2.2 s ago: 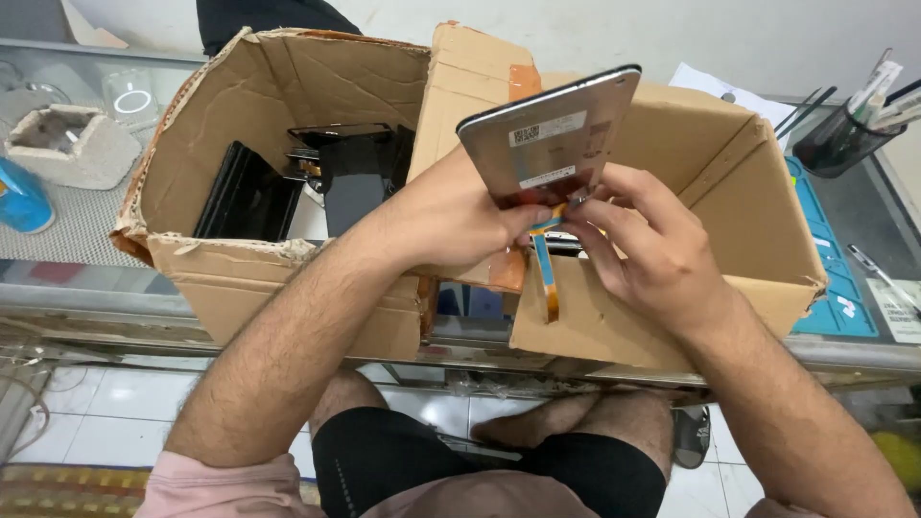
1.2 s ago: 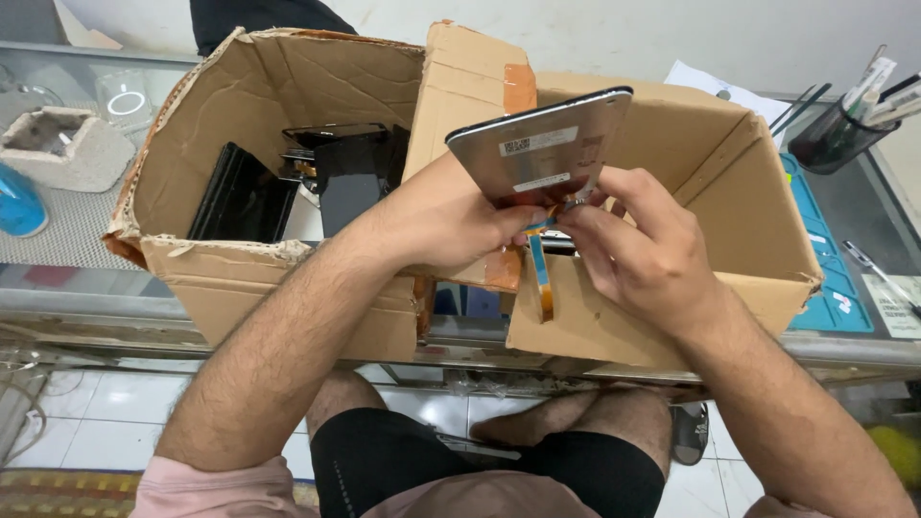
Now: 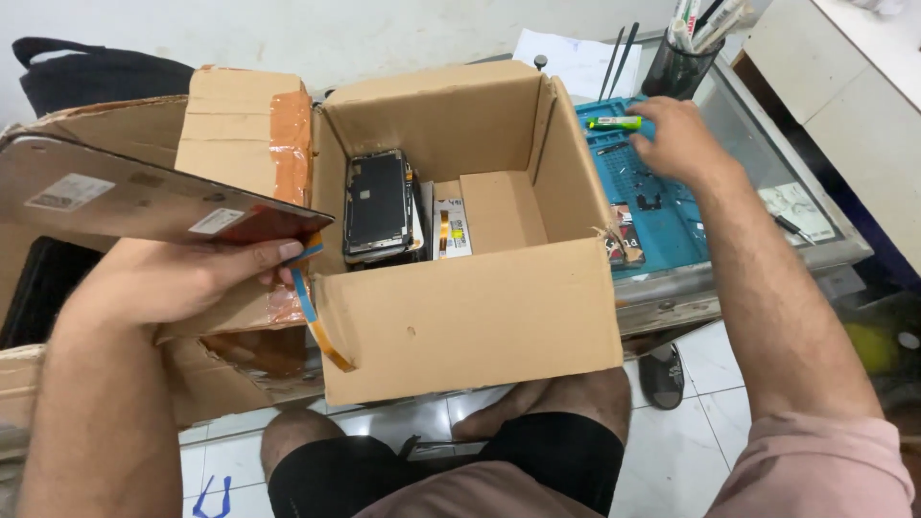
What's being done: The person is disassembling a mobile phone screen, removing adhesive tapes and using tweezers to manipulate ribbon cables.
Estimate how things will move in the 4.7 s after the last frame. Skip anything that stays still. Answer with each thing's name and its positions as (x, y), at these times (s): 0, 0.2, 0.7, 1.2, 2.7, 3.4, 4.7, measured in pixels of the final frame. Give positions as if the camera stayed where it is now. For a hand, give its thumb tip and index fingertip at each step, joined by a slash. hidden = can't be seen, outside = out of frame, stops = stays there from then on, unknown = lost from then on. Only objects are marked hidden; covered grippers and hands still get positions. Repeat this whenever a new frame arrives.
phone screen with ribbon cable: (144, 199) (143, 195) (141, 201) (144, 212) (202, 166) (241, 156) (262, 162)
metal tweezers: hidden hidden hidden hidden (497, 176) (410, 227) (410, 237)
left hand: (290, 245)/(319, 231) (294, 245)/(317, 240) (296, 243)/(318, 242) (294, 246)/(312, 244) (293, 237)/(289, 272) (266, 240)/(308, 184) (275, 239)/(289, 242)
right hand: (633, 135)/(626, 108) (588, 127)/(581, 107) (556, 138)/(559, 144) (589, 127)/(588, 138) (427, 169)/(426, 153) (355, 233)/(359, 221) (349, 238)/(355, 230)

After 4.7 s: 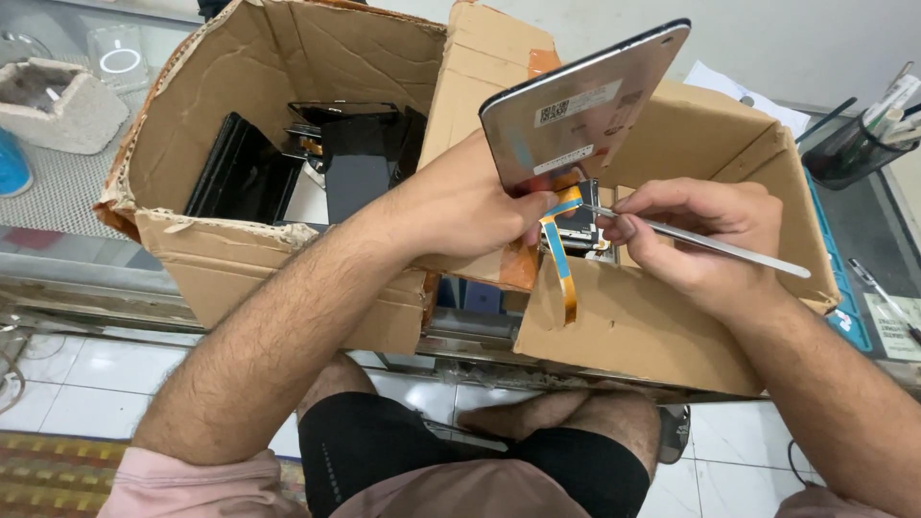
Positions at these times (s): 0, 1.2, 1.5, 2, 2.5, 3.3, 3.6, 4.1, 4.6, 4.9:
phone screen with ribbon cable: (576, 118) (584, 125) (583, 118) (591, 129) (592, 122) (497, 87) (509, 77) (531, 80) stops
metal tweezers: (696, 240) (694, 242) (690, 240) (699, 246) (693, 245) (675, 255) (697, 239) (642, 273) (643, 283) (654, 268)
short blue tape strip: (564, 209) (560, 211) (560, 210) (565, 214) (563, 212) (568, 198) (572, 189) (570, 189) stops
left hand: (544, 197)/(557, 204) (540, 200)/(545, 213) (544, 199)/(562, 199) (540, 203)/(549, 215) (544, 200)/(556, 208) (552, 192)/(554, 217) (555, 185)/(622, 96) (537, 202)/(606, 133) (542, 186)/(597, 130) (566, 182)/(597, 130)
right hand: (615, 220)/(622, 214) (615, 220)/(620, 215) (611, 219)/(614, 222) (616, 225)/(621, 218) (611, 220)/(617, 219) (610, 225)/(616, 212) (625, 202)/(625, 195) (578, 232)/(574, 223) (573, 244)/(575, 238) (581, 242)/(578, 230)

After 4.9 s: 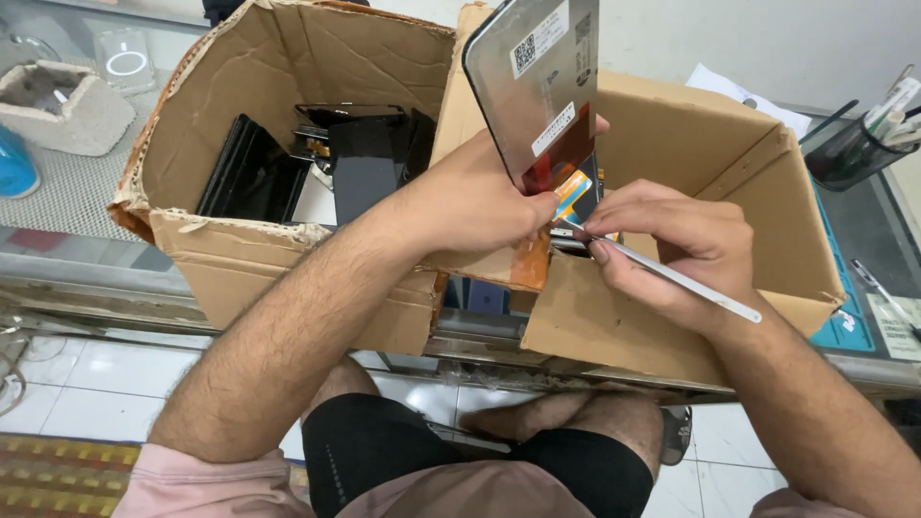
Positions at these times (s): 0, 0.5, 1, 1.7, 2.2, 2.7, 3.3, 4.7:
phone screen with ribbon cable: (538, 83) (546, 87) (553, 90) (561, 94) (579, 100) (584, 104) (577, 101) (593, 114)
metal tweezers: (662, 269) (666, 267) (667, 264) (668, 265) (657, 267) (663, 268) (657, 279) (660, 238)
left hand: (575, 184)/(605, 132) (581, 193)/(608, 136) (554, 200)/(545, 207) (538, 203)/(528, 198) (580, 209)/(600, 192) (566, 210)/(619, 150) (562, 211)/(617, 147) (558, 184)/(601, 179)
right hand: (590, 243)/(587, 232) (590, 244)/(588, 237) (590, 244)/(591, 234) (593, 246)/(589, 238) (581, 250)/(579, 237) (586, 249)/(589, 241) (583, 252)/(585, 238) (596, 205)/(600, 199)

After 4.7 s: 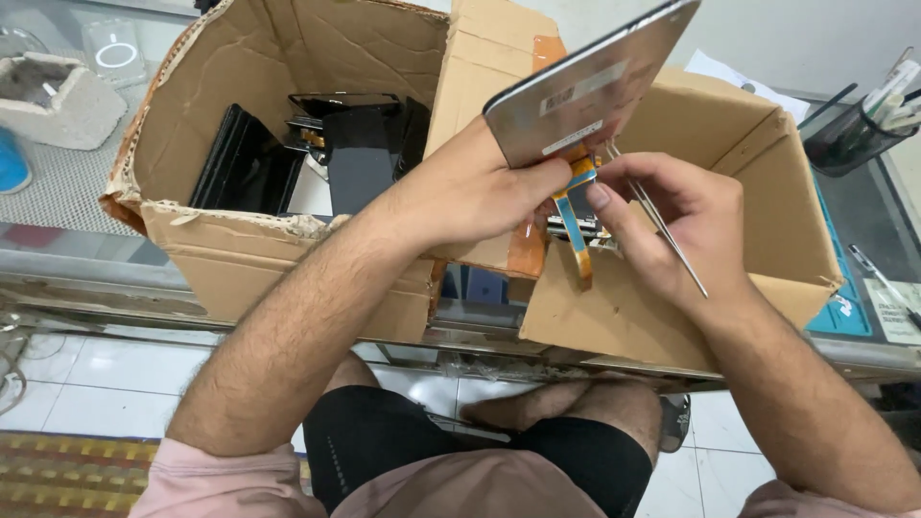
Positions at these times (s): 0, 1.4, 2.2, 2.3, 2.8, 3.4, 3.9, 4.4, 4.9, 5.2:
phone screen with ribbon cable: (587, 92) (597, 150) (547, 154) (547, 155) (567, 165) (575, 170) (577, 179) (581, 181) stops
metal tweezers: (656, 219) (917, 43) (700, 154) (689, 121) (677, 127) (681, 129) (669, 139) stops
short blue tape strip: (581, 180) (762, 21) (619, 24) (613, 23) (624, 36) (626, 38) (620, 47) (616, 50) stops
left hand: (552, 164)/(595, 158) (666, 116)/(668, 72) (599, 23)/(612, 35) (596, 28)/(611, 53) (605, 46)/(630, 62) (612, 46)/(626, 94) (608, 56)/(604, 111) (603, 61)/(596, 114) stops
right hand: (591, 187)/(596, 181) (718, 40)/(721, 42) (638, 84)/(640, 73) (630, 72)/(644, 53) (620, 76)/(630, 62) (625, 74)/(635, 60) (622, 76)/(629, 75) (616, 76)/(621, 77) (615, 79)/(622, 86) (612, 82)/(617, 86)

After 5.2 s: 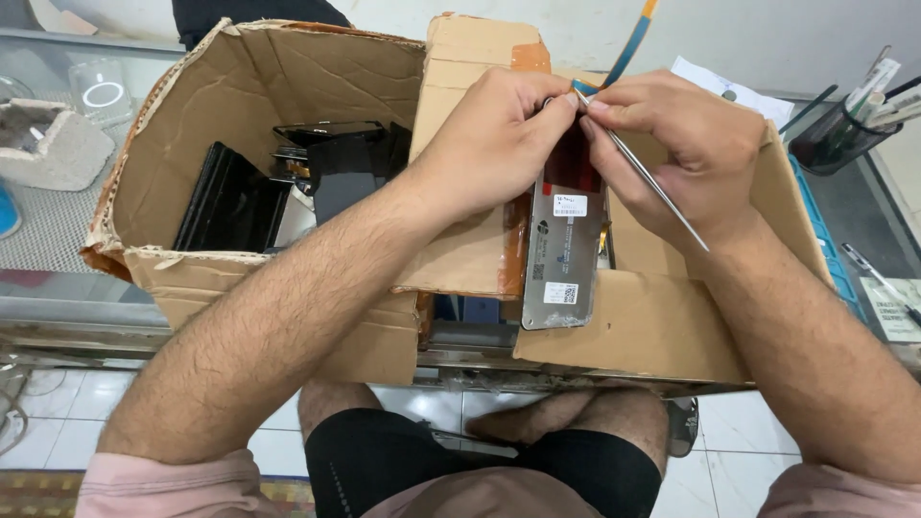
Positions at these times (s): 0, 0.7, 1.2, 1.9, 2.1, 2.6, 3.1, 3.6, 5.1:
phone screen with ribbon cable: (564, 216) (571, 217) (567, 217) (573, 215) (572, 214) (574, 214) (582, 222) (581, 229) (584, 196)
metal tweezers: (642, 171) (649, 170) (637, 177) (650, 169) (649, 166) (664, 147) (678, 132) (646, 150) outside
short blue tape strip: (586, 88) (588, 86) (584, 88) (590, 84) (586, 83) (591, 83) hidden hidden (651, 263)
left hand: (572, 98)/(569, 149) (576, 98)/(582, 148) (573, 99)/(569, 152) (580, 98)/(573, 150) (577, 98)/(566, 149) (594, 98)/(597, 148) (603, 125)/(605, 158) (595, 134)/(613, 158) (573, 95)/(604, 75)
right hand: (586, 114)/(592, 118) (591, 117)/(592, 114) (583, 109)/(587, 121) (588, 106)/(594, 107) (600, 99)/(605, 105) (601, 87)/(613, 77) (599, 78)/(618, 69) (607, 91)/(616, 91) (896, 74)/(856, 107)

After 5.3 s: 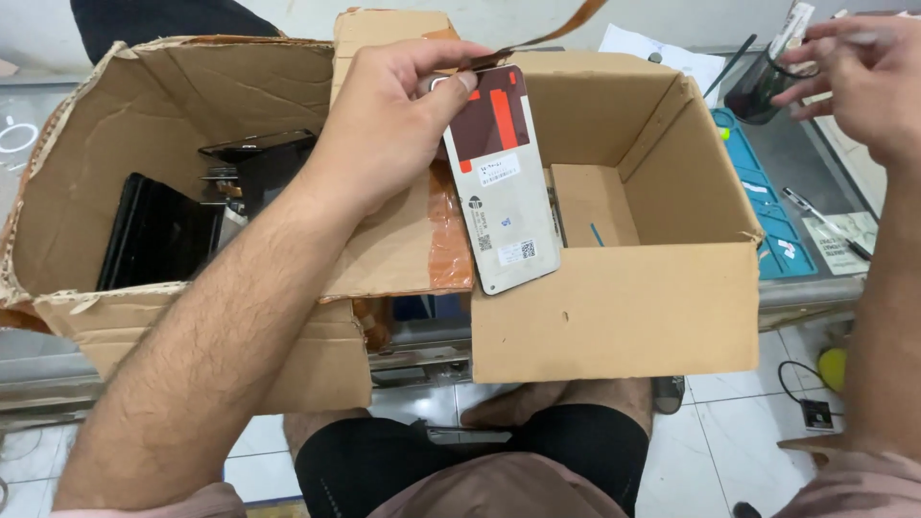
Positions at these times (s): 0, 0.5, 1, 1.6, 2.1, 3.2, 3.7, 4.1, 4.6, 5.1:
phone screen with ribbon cable: (499, 178) (497, 184) (499, 184) (506, 195) (504, 189) (518, 202) (517, 208) (511, 210) (474, 220) (530, 29)
metal tweezers: (849, 40) (779, 178) hidden hidden hidden hidden hidden hidden hidden hidden
left hand: (464, 82)/(496, 58) (474, 84)/(500, 63) (482, 77)/(498, 68) (499, 92)/(518, 74) (492, 103)/(519, 68) (506, 121)/(517, 96) (506, 125)/(515, 101) (500, 125)/(508, 101) (515, 135)/(533, 111) (426, 16)/(495, 21)
right hand: (824, 38)/(801, 37) (753, 156)/(769, 174) (733, 63)/(732, 67) (536, 117)/(523, 85) (542, 105)/(528, 89) (520, 87)/(531, 106) (510, 108)/(539, 116) (528, 116)/(526, 117) (551, 140)/(528, 151) (563, 139)/(545, 81)

